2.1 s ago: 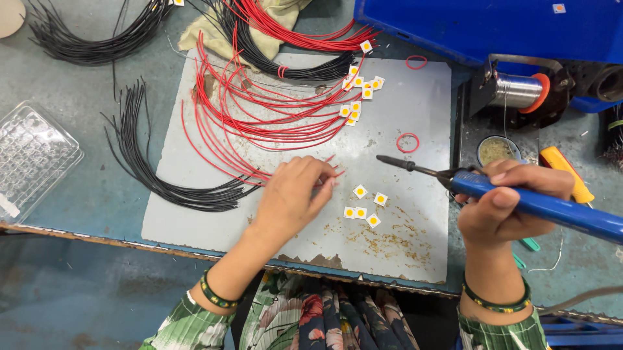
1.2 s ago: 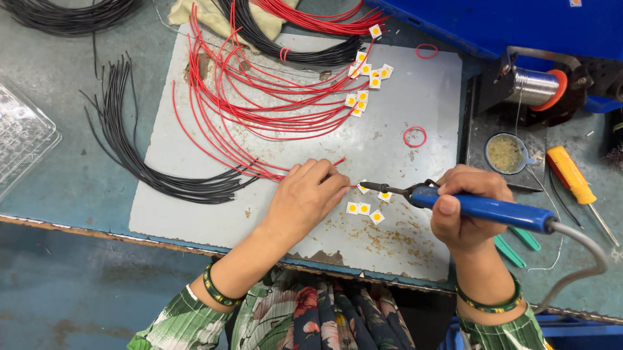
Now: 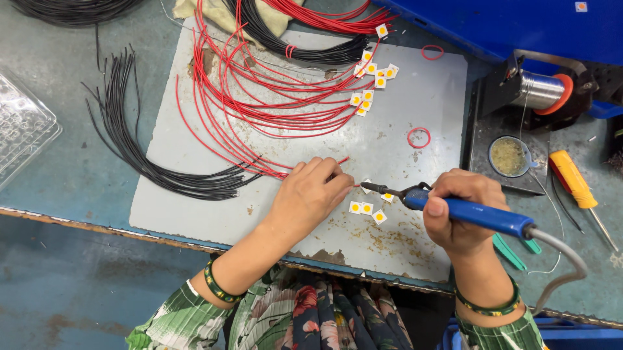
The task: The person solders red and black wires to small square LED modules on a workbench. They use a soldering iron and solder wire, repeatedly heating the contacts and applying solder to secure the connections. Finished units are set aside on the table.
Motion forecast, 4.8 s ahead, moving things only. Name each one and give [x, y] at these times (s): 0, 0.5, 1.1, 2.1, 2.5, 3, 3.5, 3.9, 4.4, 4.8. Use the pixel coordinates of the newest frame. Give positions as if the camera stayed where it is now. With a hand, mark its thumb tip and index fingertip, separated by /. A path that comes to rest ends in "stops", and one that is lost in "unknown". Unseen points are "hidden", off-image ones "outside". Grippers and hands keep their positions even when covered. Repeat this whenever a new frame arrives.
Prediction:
blue soldering iron: [450, 207] [444, 214] [510, 200] [537, 190] [523, 190] [498, 209] [488, 216] [458, 222] [445, 225] [443, 224]
left hand: [348, 193]/[348, 183] [348, 193]/[348, 184] [355, 191]/[350, 181] [324, 177]/[318, 168] [335, 186]/[334, 181] [336, 219]/[331, 211] [337, 213]/[334, 206] [338, 209]/[334, 200] stops
right hand: [429, 199]/[441, 189] [423, 208]/[441, 193] [508, 203]/[524, 182] [544, 197]/[554, 169] [555, 199]/[553, 169] [516, 215]/[518, 194] [501, 220]/[500, 196] [449, 227]/[455, 198] [428, 226]/[437, 203] [427, 226]/[436, 203]

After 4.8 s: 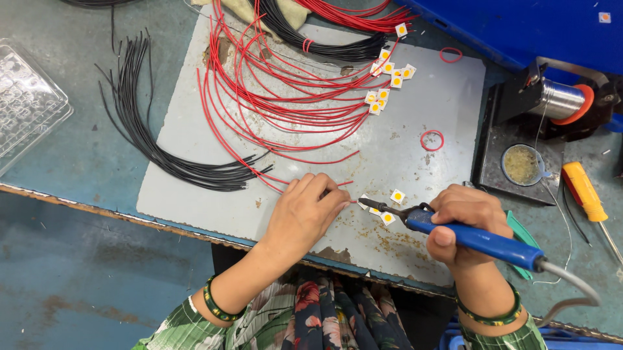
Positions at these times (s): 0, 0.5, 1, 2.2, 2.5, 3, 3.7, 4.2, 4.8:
blue soldering iron: [455, 232] [457, 233] [465, 235] [462, 234] [461, 236] [450, 248] [453, 243] [458, 244] [455, 251]
right hand: [439, 233]/[448, 211] [445, 232]/[452, 210] [451, 237]/[458, 211] [450, 235]/[459, 211] [447, 233]/[456, 212] [434, 251]/[447, 227] [439, 242]/[450, 220] [445, 242]/[454, 219] [440, 251]/[451, 228]

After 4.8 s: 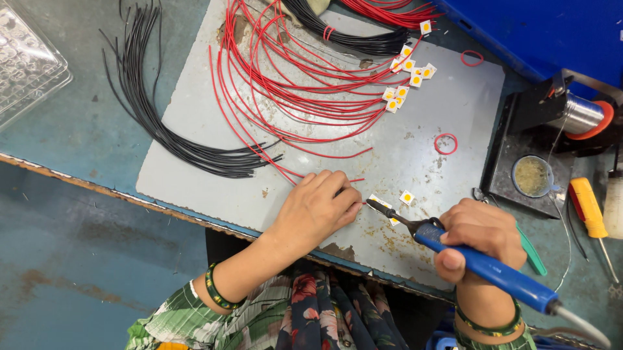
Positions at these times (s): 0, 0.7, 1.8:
right hand: [448, 252]/[458, 229] [468, 251]/[472, 227] [447, 234]/[463, 221]

